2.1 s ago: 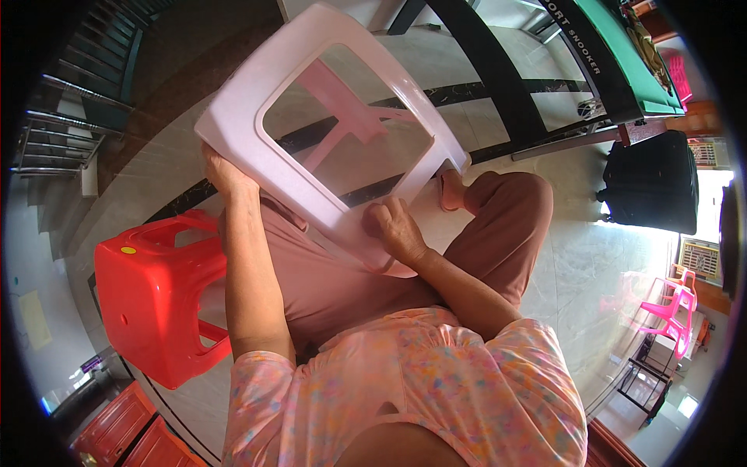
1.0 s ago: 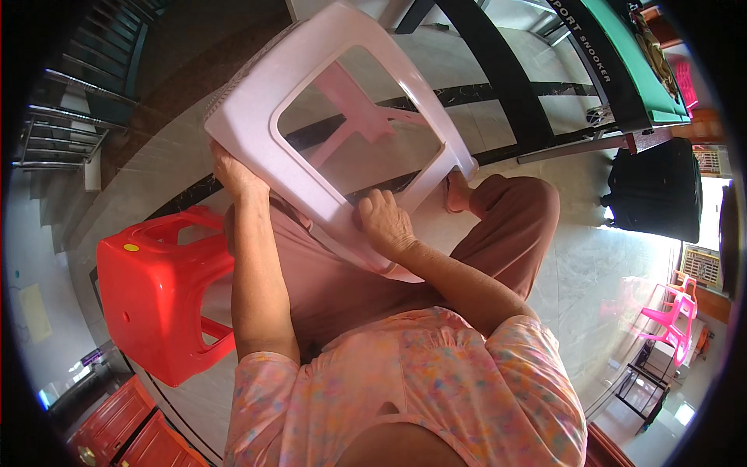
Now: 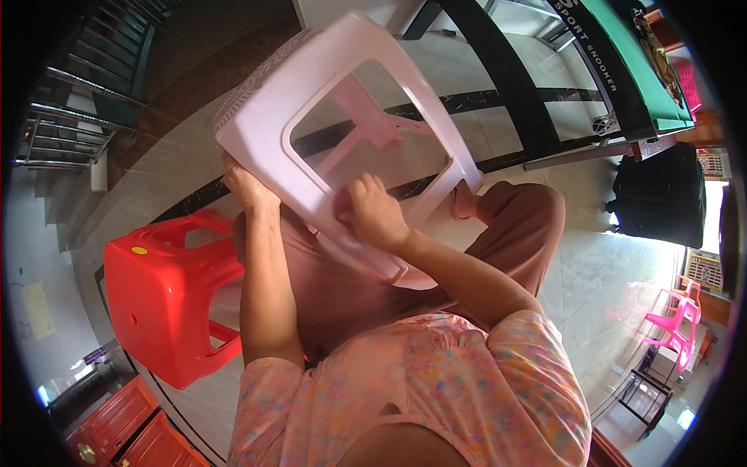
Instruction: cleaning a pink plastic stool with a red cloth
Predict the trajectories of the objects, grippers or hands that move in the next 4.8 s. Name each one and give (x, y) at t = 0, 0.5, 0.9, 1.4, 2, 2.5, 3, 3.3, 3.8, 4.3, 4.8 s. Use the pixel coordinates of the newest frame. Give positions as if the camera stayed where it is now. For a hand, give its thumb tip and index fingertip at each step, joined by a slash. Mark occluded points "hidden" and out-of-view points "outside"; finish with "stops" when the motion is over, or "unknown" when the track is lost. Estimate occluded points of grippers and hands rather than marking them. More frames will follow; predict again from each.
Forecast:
red cloth: (344, 203) (341, 201) (319, 182) (372, 227) (426, 180) (373, 233) (432, 171) (375, 232) (445, 170) (374, 239) (416, 193)
left hand: (240, 135)/(244, 132) (237, 136)/(241, 132) (253, 139)/(241, 136) (231, 137)/(237, 128) (224, 140)/(235, 127) (220, 139)/(230, 128) stops
right hand: (344, 214)/(354, 193) (341, 213)/(348, 192) (318, 196)/(330, 172) (378, 233)/(379, 225) (430, 189)/(434, 174) (381, 235)/(388, 222) (434, 172)/(447, 166) (382, 232)/(395, 217) (445, 169)/(462, 165) (375, 241)/(386, 225) (412, 193)/(432, 186)

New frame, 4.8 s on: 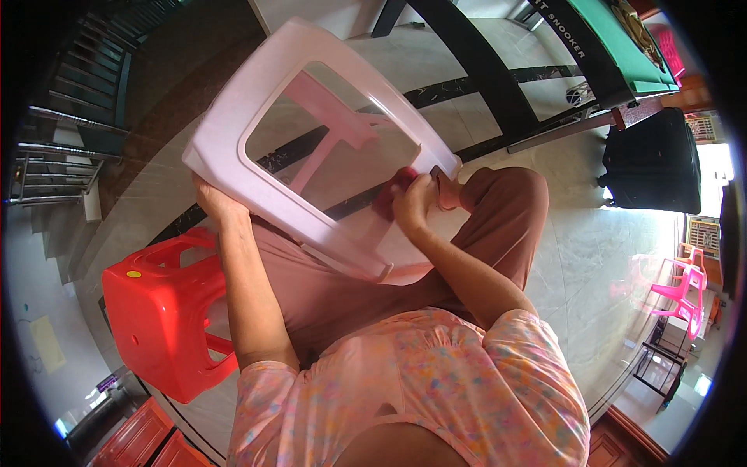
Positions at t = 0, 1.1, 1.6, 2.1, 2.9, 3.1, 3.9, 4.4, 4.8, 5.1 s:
pale pink plastic stool: (316, 147) (318, 150) (328, 138) (323, 144) (322, 147) (324, 145) (317, 147) (307, 150) (309, 149) (319, 149)
red cloth: (397, 189) (440, 148) (426, 140) (410, 124) (327, 81) (327, 82) (413, 156) (329, 126) (416, 151) (292, 111)
left hand: (194, 158)/(206, 146) (198, 158)/(215, 139) (219, 150)/(234, 136) (172, 172)/(194, 153) (225, 131)/(217, 93) (225, 136)/(215, 97) (215, 135)/(201, 93) (206, 146)/(184, 111) (214, 135)/(177, 106) (227, 143)/(190, 115)
right hand: (393, 190)/(413, 181) (453, 137)/(464, 133) (425, 125)/(420, 120) (400, 123)/(396, 115) (319, 92)/(323, 78) (311, 98)/(320, 81) (383, 160)/(407, 134) (312, 149)/(306, 117) (385, 158)/(406, 130) (271, 137)/(269, 108)

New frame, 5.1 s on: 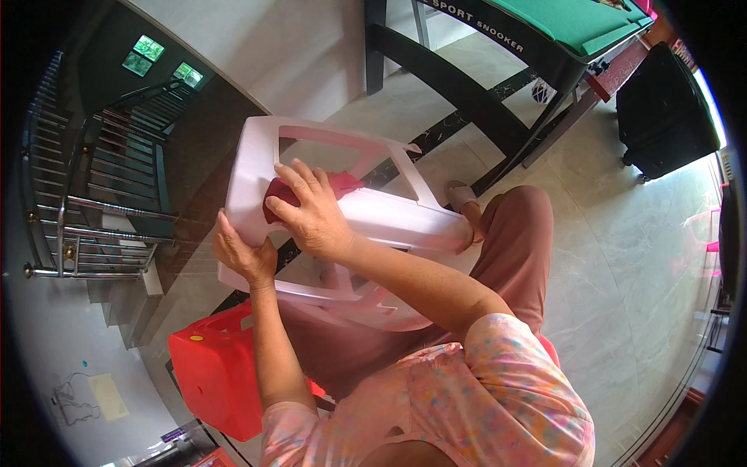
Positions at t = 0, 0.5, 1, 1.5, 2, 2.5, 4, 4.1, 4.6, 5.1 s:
pale pink plastic stool: (334, 219) (331, 216) (330, 221) (330, 220) (326, 220) (332, 219) (330, 221) (335, 219) (340, 216) (354, 212)
red cloth: (299, 195) (401, 210) (311, 197) (364, 192) (406, 189) (365, 186) (416, 195) (376, 188) (364, 200) (392, 217)
left hand: (257, 228)/(220, 212) (263, 225)/(233, 201) (260, 225)/(227, 206) (255, 220)/(221, 202) (242, 222)/(207, 204) (245, 223)/(212, 201) (254, 220)/(221, 200) (263, 219)/(228, 200) (288, 226)/(257, 207) (326, 284)/(300, 261)
right hand: (289, 219)/(278, 198) (383, 217)/(394, 196) (306, 220)/(310, 185) (350, 207)/(355, 185) (392, 206)/(400, 185) (346, 201)/(357, 180) (400, 201)/(410, 188) (359, 202)/(366, 184) (360, 211)/(368, 188) (392, 221)/(400, 202)

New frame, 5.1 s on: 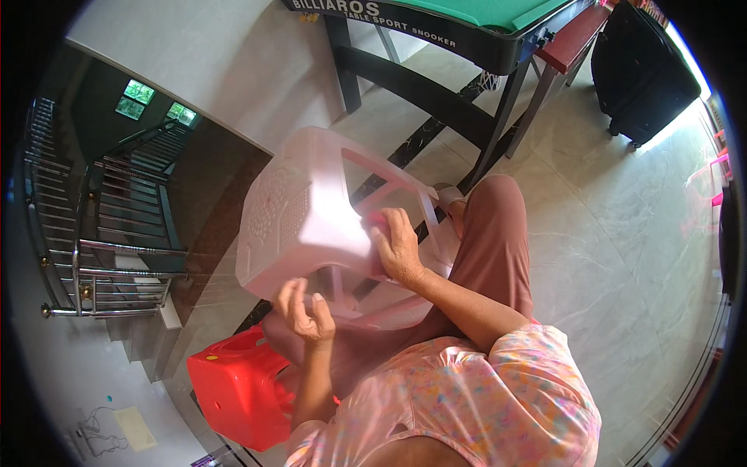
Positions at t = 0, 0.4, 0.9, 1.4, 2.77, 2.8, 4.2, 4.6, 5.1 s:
pale pink plastic stool: (341, 226) (342, 219) (345, 199) (347, 221) (336, 231) (335, 233) (342, 230) (340, 232) (341, 236)
red cloth: (376, 226) (378, 215) (369, 230) (344, 252) (354, 161) (353, 169) (363, 150) (324, 177) (419, 204)
left hand: (323, 295)/(296, 275) (276, 237)/(298, 212) (262, 227)/(288, 206) (272, 263)/(296, 236) (266, 274)/(290, 244) (266, 275)/(291, 245) (266, 267)/(290, 240) (258, 256)/(278, 232) (247, 267)/(265, 246)
right hand: (377, 230)/(382, 212) (377, 218)/(381, 203) (366, 243)/(374, 220) (339, 280)/(335, 264) (351, 175)/(356, 155) (349, 187)/(352, 167) (359, 161)/(359, 145) (329, 189)/(326, 169) (420, 195)/(422, 191)

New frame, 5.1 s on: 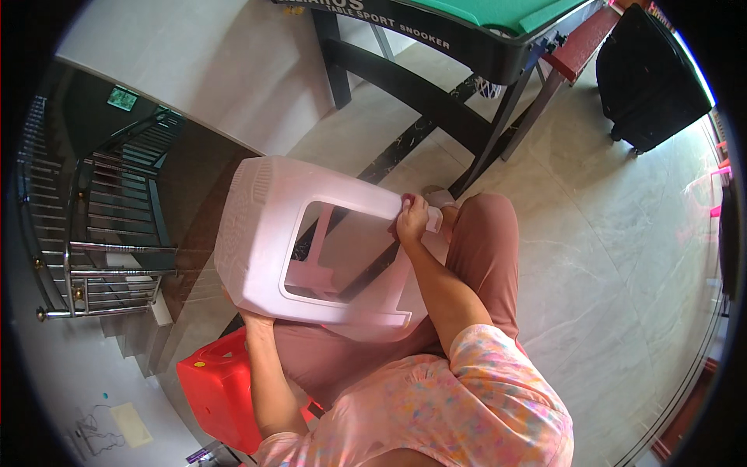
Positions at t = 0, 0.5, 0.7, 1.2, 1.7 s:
pale pink plastic stool: (321, 245) (318, 242) (316, 240) (311, 229) (312, 228)
red cloth: (404, 210) (399, 204) (398, 212) (386, 253) (389, 263)
left hand: (227, 278)/(245, 256) (218, 276)/(230, 256) (213, 275)/(227, 252) (214, 263)/(228, 241) (213, 261)/(226, 240)
right hand: (405, 201)/(407, 196) (395, 205)/(401, 196) (393, 213)/(401, 208) (386, 240)/(398, 241) (393, 240)/(398, 241)

